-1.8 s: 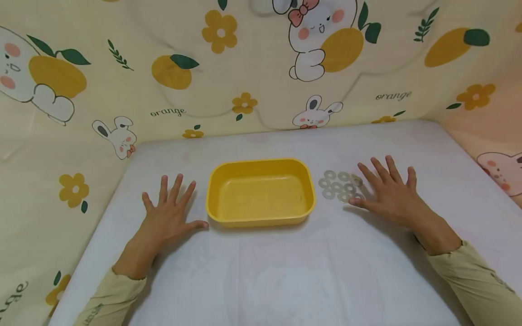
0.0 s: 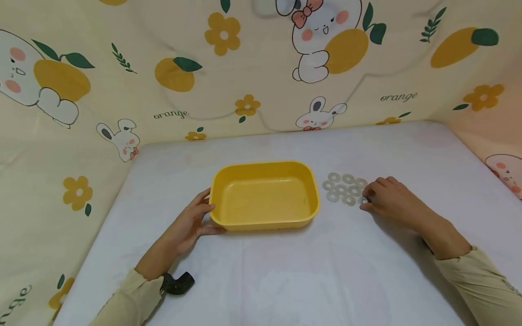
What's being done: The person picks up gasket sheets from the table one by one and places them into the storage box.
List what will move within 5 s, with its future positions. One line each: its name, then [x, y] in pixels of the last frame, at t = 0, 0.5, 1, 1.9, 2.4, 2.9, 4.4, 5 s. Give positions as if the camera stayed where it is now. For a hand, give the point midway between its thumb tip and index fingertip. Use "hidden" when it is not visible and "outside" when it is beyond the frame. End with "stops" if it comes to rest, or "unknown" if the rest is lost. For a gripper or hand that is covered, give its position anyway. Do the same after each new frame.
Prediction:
silver ring gasket: [364, 200] [365, 201] [365, 202] [362, 199] [353, 188] [331, 176] [300, 185] [292, 202]
right hand: [368, 203] [366, 203] [367, 206] [366, 201] [354, 190] [334, 180] [304, 188] [309, 181]

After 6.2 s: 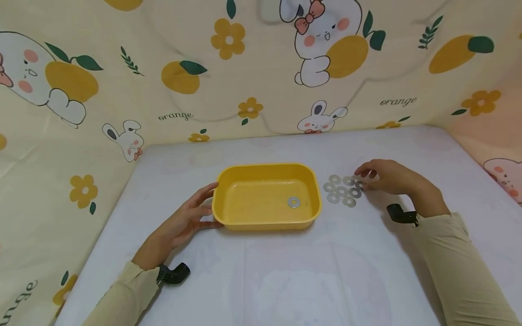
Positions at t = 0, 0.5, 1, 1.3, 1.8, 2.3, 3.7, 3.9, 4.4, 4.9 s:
silver ring gasket: [360, 185] [361, 185] [364, 185] [367, 185] [367, 187] [363, 182] [362, 168] [362, 166] [359, 164] [348, 163]
right hand: [365, 181] [365, 187] [368, 187] [368, 189] [368, 189] [365, 184] [366, 170] [366, 169] [363, 167] [351, 166]

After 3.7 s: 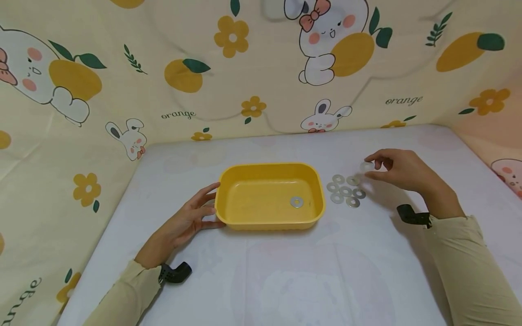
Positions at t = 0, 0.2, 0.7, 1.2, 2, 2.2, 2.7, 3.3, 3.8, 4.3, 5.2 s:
silver ring gasket: [367, 168] [367, 166] [364, 164] [353, 163] [326, 162] [314, 166] [299, 172] [293, 177] [301, 189] stops
right hand: [371, 170] [371, 169] [367, 167] [356, 166] [329, 167] [319, 171] [304, 176] [298, 179] [311, 173] [347, 169] [358, 181]

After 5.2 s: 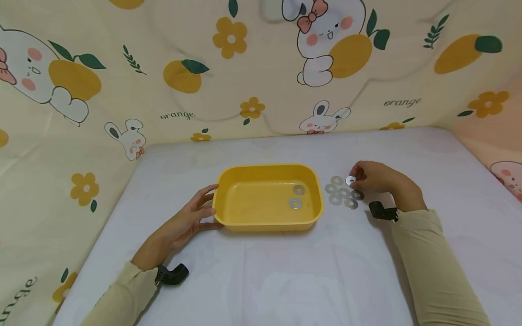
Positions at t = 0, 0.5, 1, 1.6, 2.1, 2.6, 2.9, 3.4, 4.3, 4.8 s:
silver ring gasket: [351, 180] [352, 180] [352, 179] [351, 177] [350, 162] [352, 156] [351, 156] [345, 155] [340, 156] [324, 162]
right hand: [356, 182] [351, 181] [353, 182] [353, 179] [353, 165] [354, 159] [353, 160] [347, 159] [341, 159] [326, 166]

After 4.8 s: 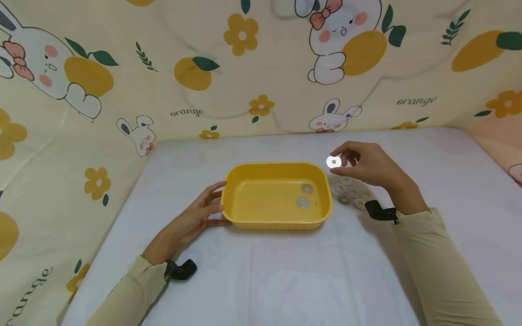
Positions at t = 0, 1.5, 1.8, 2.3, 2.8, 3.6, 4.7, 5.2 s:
silver ring gasket: [334, 161] [295, 181] [296, 192] stops
right hand: [336, 165] [299, 184] [301, 182] [328, 178] [357, 179] [348, 183] [355, 181] [354, 183]

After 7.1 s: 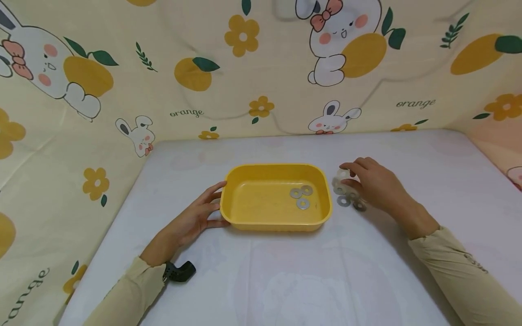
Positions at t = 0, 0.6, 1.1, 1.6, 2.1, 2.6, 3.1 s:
silver ring gasket: [343, 175] [342, 170] [340, 170] [337, 168] [317, 171] [308, 178] [308, 181]
right hand: [347, 178] [345, 174] [343, 174] [341, 171] [321, 175] [311, 182] [311, 185]

